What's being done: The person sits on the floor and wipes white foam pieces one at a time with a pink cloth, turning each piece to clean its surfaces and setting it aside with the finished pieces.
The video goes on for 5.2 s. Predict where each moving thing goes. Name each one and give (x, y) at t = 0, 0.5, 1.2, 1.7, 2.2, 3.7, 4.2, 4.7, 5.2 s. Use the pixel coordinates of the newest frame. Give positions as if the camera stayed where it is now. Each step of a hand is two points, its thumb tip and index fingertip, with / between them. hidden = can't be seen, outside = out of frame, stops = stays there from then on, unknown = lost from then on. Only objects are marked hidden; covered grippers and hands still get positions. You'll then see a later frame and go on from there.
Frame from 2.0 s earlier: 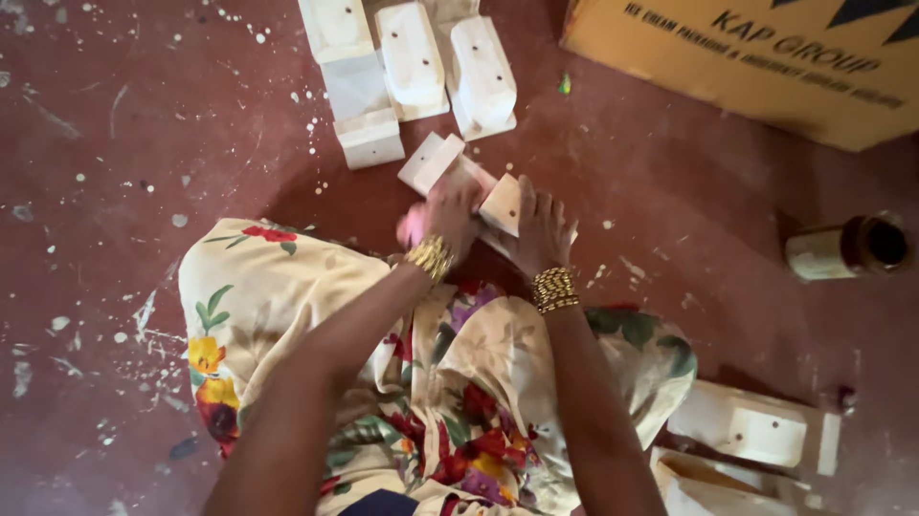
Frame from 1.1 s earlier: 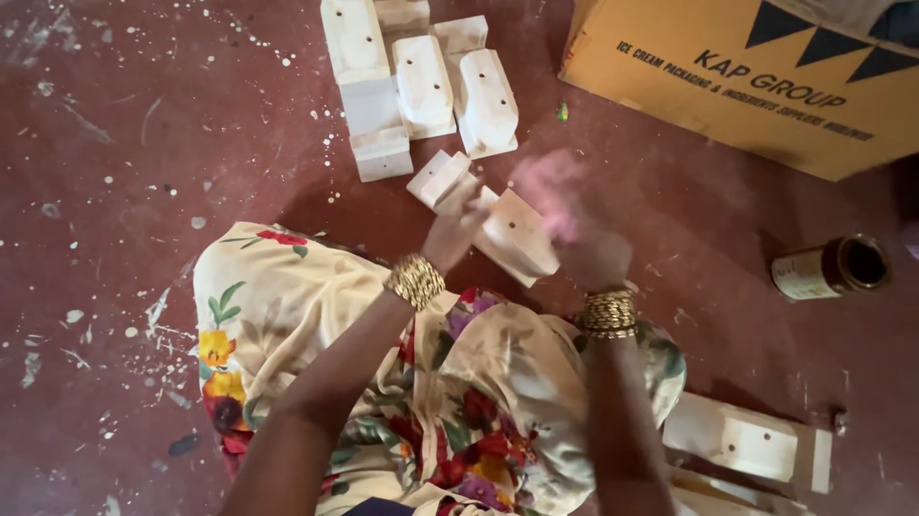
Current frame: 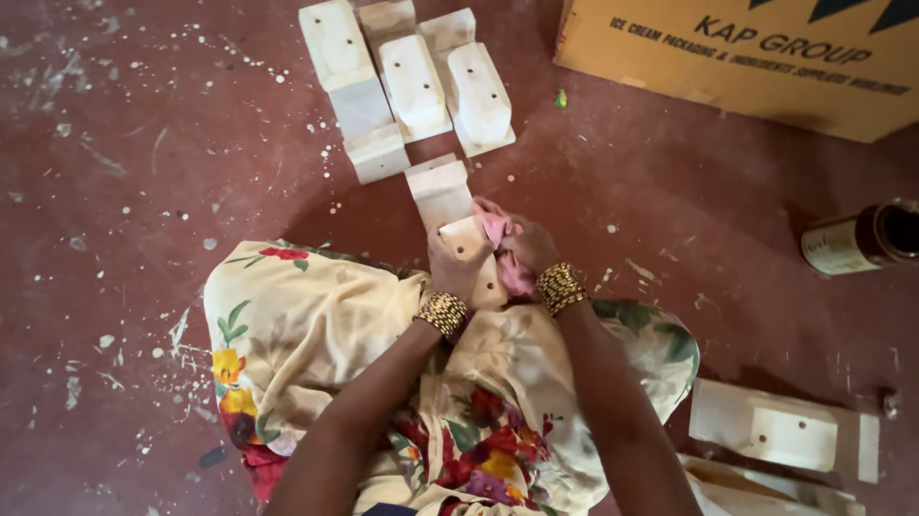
pink cloth: (503, 247) (482, 223) (486, 222) (493, 252) (486, 256) (432, 201) (444, 233) (458, 219) (459, 196)
white foam bracket piece: (461, 232) (443, 182) (443, 189) (445, 182) (447, 181) (438, 172) (476, 193) (449, 237) (443, 220)
left hand: (491, 247)/(441, 224) (460, 208)/(430, 157) (471, 207)/(436, 176) (473, 201)/(434, 168) (476, 203)/(436, 170) (434, 218)/(432, 187) (433, 241)/(435, 224) (451, 245)/(441, 210) (464, 240)/(471, 196)
right hand: (497, 245)/(492, 223) (473, 234)/(479, 175) (480, 252)/(473, 220) (488, 232)/(469, 240) (486, 268)/(470, 246) (425, 253)/(470, 194) (490, 248)/(530, 179) (486, 267)/(492, 205) (470, 263)/(479, 203)

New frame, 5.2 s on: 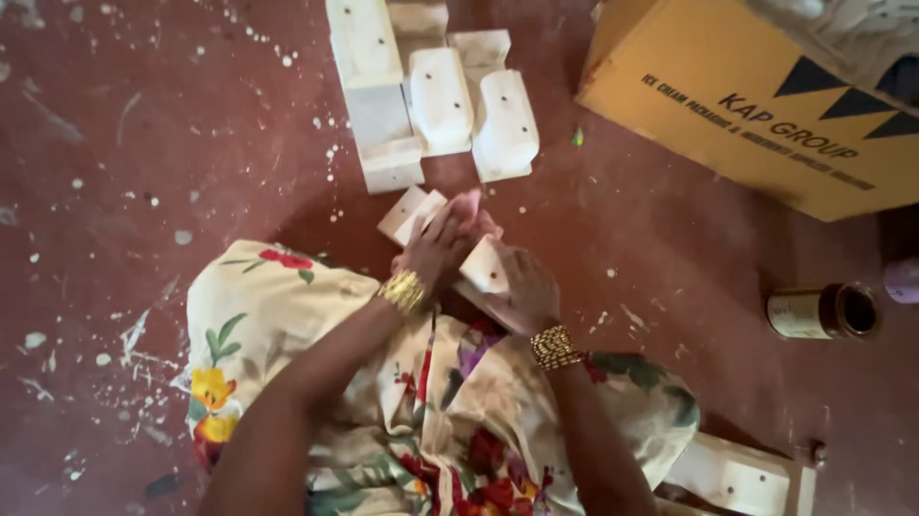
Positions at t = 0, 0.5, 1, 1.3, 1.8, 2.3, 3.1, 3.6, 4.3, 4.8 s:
pink cloth: (464, 219) (377, 224) (406, 225) (341, 188) (318, 164) (316, 163) (404, 152) (361, 173) (397, 153) (440, 209)
white foam bracket piece: (462, 255) (474, 263) (472, 268) (526, 255) (565, 251) stops
white foam bracket piece: (373, 93) (373, 93) (373, 93) (373, 93) (373, 93) (381, 128) (411, 204) (421, 212) stops
left hand: (462, 264)/(477, 222) (345, 225)/(350, 211) (415, 239)/(395, 194) (331, 180)/(323, 176) (308, 142)/(303, 136) (300, 142)/(299, 137) (335, 145)/(351, 130) (329, 138)/(351, 141) (349, 149)/(367, 150) (318, 152)/(379, 152)
right hand: (475, 295)/(493, 237) (467, 284)/(484, 231) (471, 285)/(476, 236) (535, 270)/(550, 232) (414, 192)/(411, 149) (390, 216)/(402, 193) (397, 188)/(392, 150) (343, 211)/(348, 183) (397, 148)/(415, 140) (440, 240)/(438, 210)

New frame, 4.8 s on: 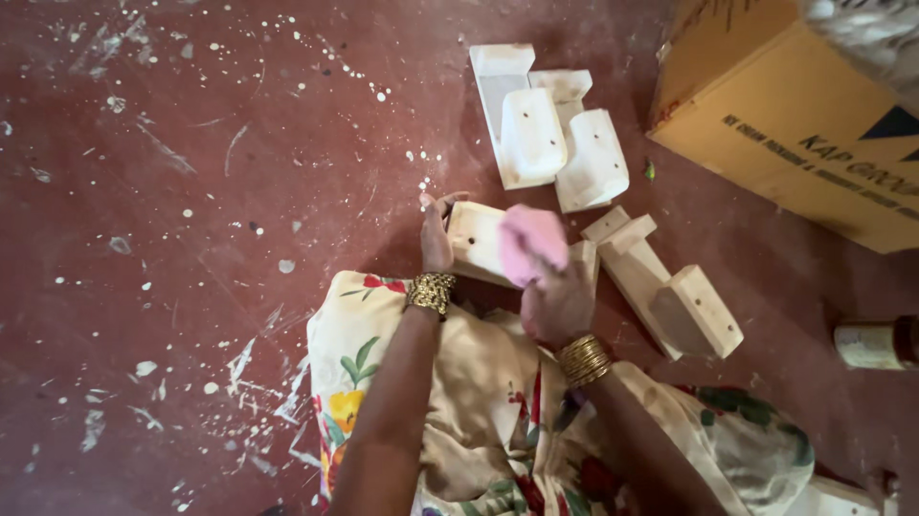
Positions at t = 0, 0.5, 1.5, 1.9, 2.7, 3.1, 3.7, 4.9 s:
pink cloth: (533, 247) (519, 202) (528, 310) (596, 267) (619, 324) (604, 276) (566, 324) (440, 228)
left hand: (420, 191)/(468, 190) (428, 189)/(463, 193) (471, 197)/(467, 195) (480, 206)/(466, 197) (538, 252)/(507, 195) (538, 272)/(504, 214) (538, 261)/(509, 205) (447, 207)/(451, 205)
right hand: (533, 276)/(531, 247) (527, 193)/(521, 171) (540, 342)/(537, 313) (548, 270)/(552, 245) (632, 305)/(635, 279) (596, 282)/(603, 248) (569, 351)/(554, 339) (470, 266)/(481, 201)

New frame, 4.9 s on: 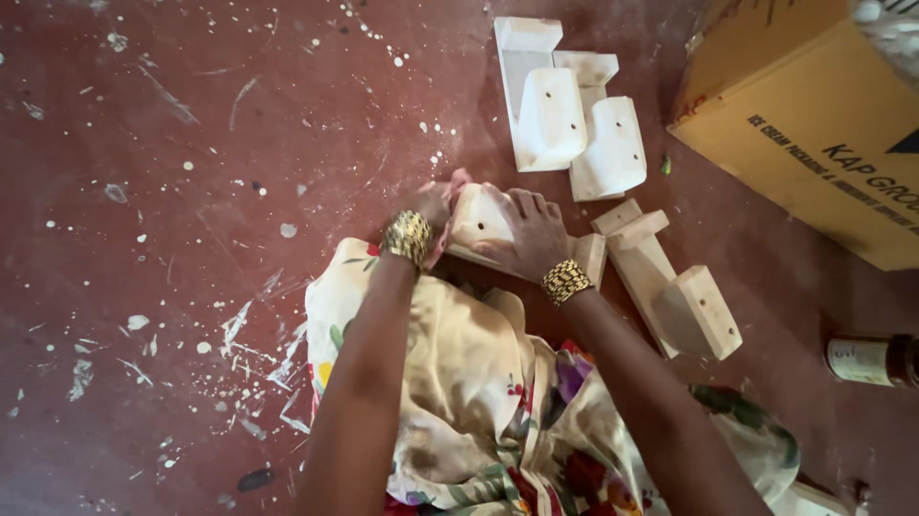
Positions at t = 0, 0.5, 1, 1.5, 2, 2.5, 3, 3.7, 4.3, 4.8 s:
pink cloth: (447, 208) (428, 237) (460, 194) (483, 198) (507, 209) (574, 223) (529, 286) (598, 254) (443, 157) (569, 122)
white foam bracket piece: (517, 236) (518, 238) (523, 247) (527, 247) (527, 249) (537, 245) (532, 247) (524, 233) (357, 170) (362, 167)
left hand: (455, 188)/(459, 186) (440, 209)/(451, 209) (462, 181)/(458, 157) (474, 189)/(488, 180) (469, 174)/(483, 180) (533, 257)/(507, 195) (538, 254)/(508, 189) (492, 174)/(463, 166) (259, 146)/(263, 157) (468, 151)/(457, 138)
right hand: (474, 249)/(492, 184) (478, 253)/(503, 181) (516, 215)/(517, 192) (520, 221)/(545, 183) (508, 240)/(514, 212) (554, 221)/(559, 189) (535, 323)/(528, 287) (572, 255)/(617, 221) (433, 152)/(449, 98) (534, 132)/(576, 70)

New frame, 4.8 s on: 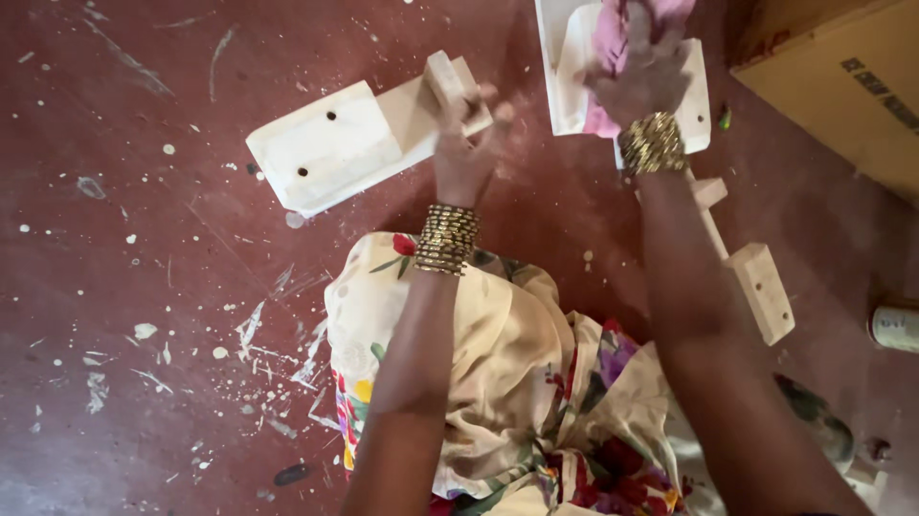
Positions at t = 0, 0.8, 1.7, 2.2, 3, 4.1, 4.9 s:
pink cloth: (615, 64) (591, 193) (586, 237) (551, 154) (553, 301) (504, 163) (545, 271)
white foam bracket piece: (583, 57) (592, 205) (585, 190) (587, 184) (598, 204) (602, 164) (597, 161)
left hand: (496, 110)/(481, 91) (534, 144)/(525, 133) (551, 181)/(533, 156) (591, 222)/(534, 161) (562, 190)/(527, 148) (530, 177)/(509, 126) (550, 272)/(551, 249)
right hand: (571, 77)/outside (548, 204)/(571, 152) (594, 271)/(581, 242) (559, 151)/(535, 133) (545, 338)/(529, 317) (554, 157)/(578, 119) (545, 157)/(581, 94)

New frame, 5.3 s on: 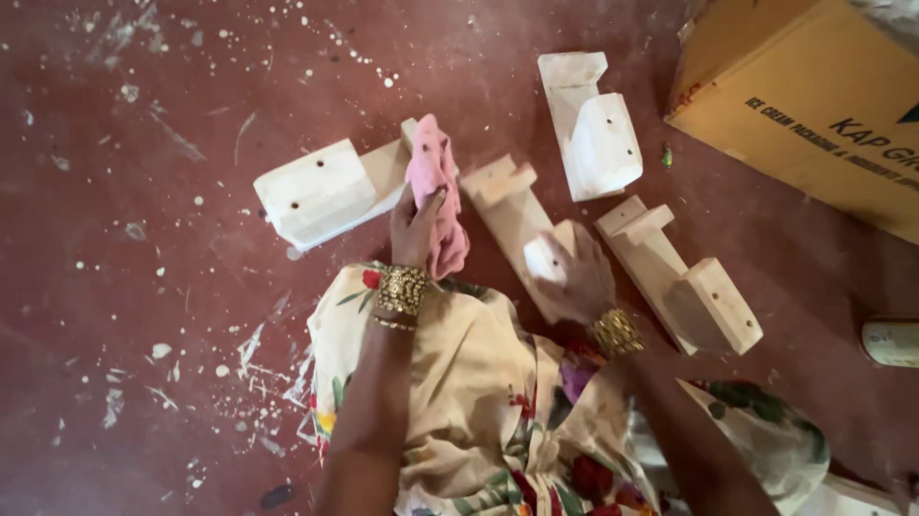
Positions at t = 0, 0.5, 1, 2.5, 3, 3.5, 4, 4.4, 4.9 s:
pink cloth: (437, 193) (487, 193) (467, 200) (643, 262) (581, 269) (642, 284) (594, 340) (610, 335) (587, 328)
white foam bracket piece: (528, 241) (517, 260) (514, 261) (521, 261) (506, 260) (516, 237) (542, 217) (525, 192) (457, 152)
left hand: (442, 191)/(442, 184) (509, 193)/(498, 168) (477, 227)/(458, 191) (536, 220)/(531, 204) (538, 233)/(532, 214) (562, 217)/(543, 214) (616, 270)/(589, 239) (579, 242)/(563, 222) (488, 178)/(489, 156)
right hand: (535, 283)/(544, 233) (543, 307)/(533, 264) (543, 304)/(528, 260) (621, 290)/(650, 236) (559, 290)/(572, 265) (653, 279)/(649, 267) (595, 301)/(589, 307) (615, 312)/(612, 308) (590, 310)/(586, 297)

